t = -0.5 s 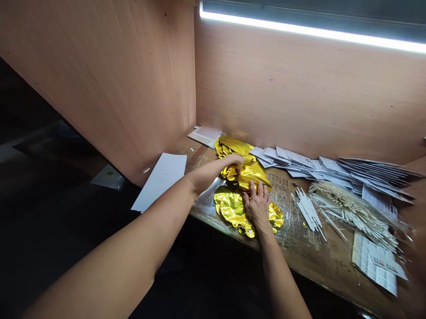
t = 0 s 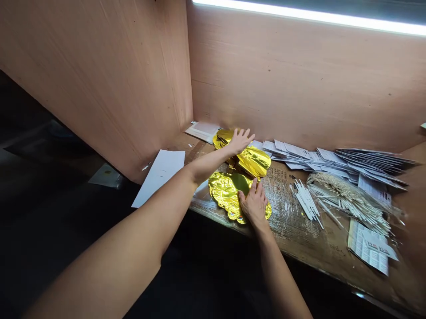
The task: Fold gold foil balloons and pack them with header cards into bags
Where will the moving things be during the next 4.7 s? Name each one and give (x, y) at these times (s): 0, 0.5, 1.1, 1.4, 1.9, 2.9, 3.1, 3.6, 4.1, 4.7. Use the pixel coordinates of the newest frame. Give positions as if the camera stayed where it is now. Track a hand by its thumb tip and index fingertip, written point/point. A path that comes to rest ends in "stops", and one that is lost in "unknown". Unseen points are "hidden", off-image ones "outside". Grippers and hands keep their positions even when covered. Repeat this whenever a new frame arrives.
gold foil balloon: (241, 184) (242, 200) (242, 196) (251, 193) (245, 211) (249, 212) (249, 211) (251, 202) (259, 228) (250, 234)
left hand: (247, 146)/(252, 144) (233, 222)/(235, 214) (233, 217)/(238, 207) (230, 206)/(229, 201) (234, 232)/(239, 231) (241, 236)/(247, 232) (247, 210)/(240, 214) (255, 206)/(252, 209) (255, 216)/(255, 213) (243, 226)/(243, 224)
right hand: (242, 191)/(257, 180) (243, 237)/(244, 222) (263, 172)/(259, 175) (269, 208)/(261, 200) (250, 241)/(243, 239) (252, 240)/(250, 236) (253, 217)/(262, 226) (259, 210)/(260, 213) (267, 211)/(265, 214) (248, 233)/(251, 231)

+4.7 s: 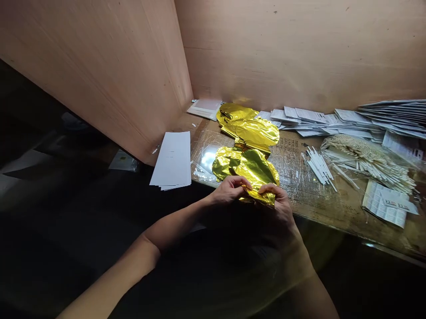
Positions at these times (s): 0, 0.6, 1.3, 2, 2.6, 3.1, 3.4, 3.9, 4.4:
gold foil balloon: (258, 196) (247, 201) (235, 198) hidden hidden hidden hidden hidden hidden
white printed header card: (172, 159) (172, 159) (173, 143) (256, 223) (250, 183) (242, 181) (244, 182) (244, 192) (245, 199)
white straw: hidden hidden hidden hidden hidden (316, 172) (272, 183) hidden hidden
left hand: (252, 189)/(251, 189) (247, 207)/(254, 182) (166, 157)/(166, 157) (252, 201)/(243, 201) (253, 175)/(249, 170) (242, 171)/(243, 170) (243, 173)/(243, 170) (241, 180)/(238, 174) unknown
right hand: (256, 195)/(260, 194) (250, 200)/(251, 200) (236, 187)/(238, 190) (246, 206)/(250, 206) (309, 170)/(308, 172) (319, 180)/(321, 181) (278, 180)/(280, 188) (252, 186)/(247, 187) (253, 195)/(246, 194)

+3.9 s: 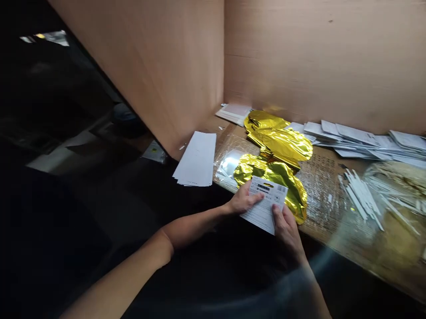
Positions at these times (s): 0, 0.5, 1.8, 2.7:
white printed header card: (264, 204) (264, 213) (263, 215) (326, 232)
clear plastic bag: (230, 164) hidden (267, 184) (323, 231)
right hand: (277, 200)/(269, 200) (277, 210)/(267, 207) (276, 214)/(276, 207) (321, 249)/(305, 248)

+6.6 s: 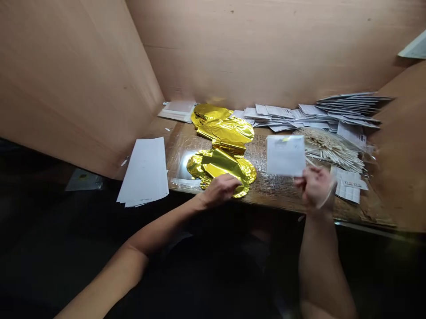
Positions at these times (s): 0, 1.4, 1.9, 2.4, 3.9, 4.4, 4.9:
gold foil balloon: (223, 167) (215, 143) (228, 160) (271, 173) (225, 183) (229, 223) (223, 204)
right hand: (301, 165)/(305, 169) (231, 134)/(242, 129) (253, 126)/(260, 119) (281, 180)/(286, 173) (229, 182)/(239, 187) (233, 199)/(233, 200) (229, 205)/(227, 199)

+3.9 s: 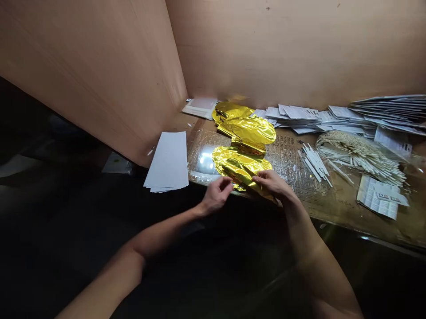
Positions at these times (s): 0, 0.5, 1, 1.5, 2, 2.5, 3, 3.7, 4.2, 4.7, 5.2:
gold foil balloon: (248, 177) (252, 216) (247, 197) (232, 204) (232, 199) (234, 201) hidden hidden hidden hidden hidden
white printed header card: (168, 159) (168, 159) (168, 159) (168, 159) (164, 149) (219, 186) (250, 207) (245, 186) (244, 188) (249, 198) (247, 207)
clear plastic bag: hidden hidden hidden hidden hidden hidden hidden hidden (207, 160) (204, 158) (201, 144)
white straw: hidden hidden hidden hidden hidden hidden hidden (315, 167) (262, 191) hidden hidden
left hand: (234, 181)/(234, 178) (245, 196)/(247, 196) (245, 200)/(245, 190) (216, 185)/(220, 181) (157, 157)/(151, 151) (219, 173)/(228, 181) (254, 190)/(241, 193) (245, 175)/(245, 173) (243, 175)/(242, 172) (216, 166)/(207, 161) (200, 147)/(195, 150)
right hand: (249, 178)/(258, 185) (254, 194)/(253, 196) (249, 200)/(246, 194) (238, 203)/(240, 205) (238, 196)/(239, 196) (241, 192)/(245, 200) (263, 196)/(258, 196) (314, 175)/(314, 175) (258, 187)/(263, 197) (255, 197)/(253, 190) (254, 202)/(248, 195)

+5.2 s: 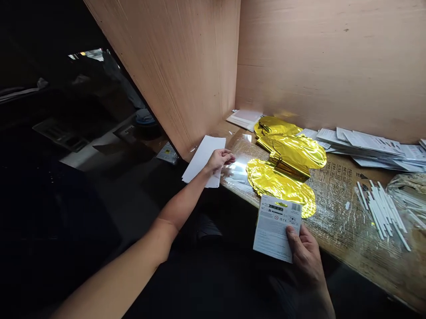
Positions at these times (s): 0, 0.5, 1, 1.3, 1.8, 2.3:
white printed header card: (277, 229) (280, 224) (282, 228) (281, 229) (277, 223) (301, 219)
clear plastic bag: (241, 152) (285, 174) (290, 184) (290, 184) (281, 202) (302, 219)
left hand: (239, 155)/(232, 157) (277, 189)/(272, 191) (279, 200)/(274, 197) (278, 204)/(274, 206) (285, 197)/(279, 195) (306, 232)/(303, 234)
right hand: (286, 225)/(280, 217) (288, 220)/(282, 216) (292, 229)/(289, 232) (291, 229)/(299, 222) (290, 231)/(292, 223) (301, 237)/(299, 236)

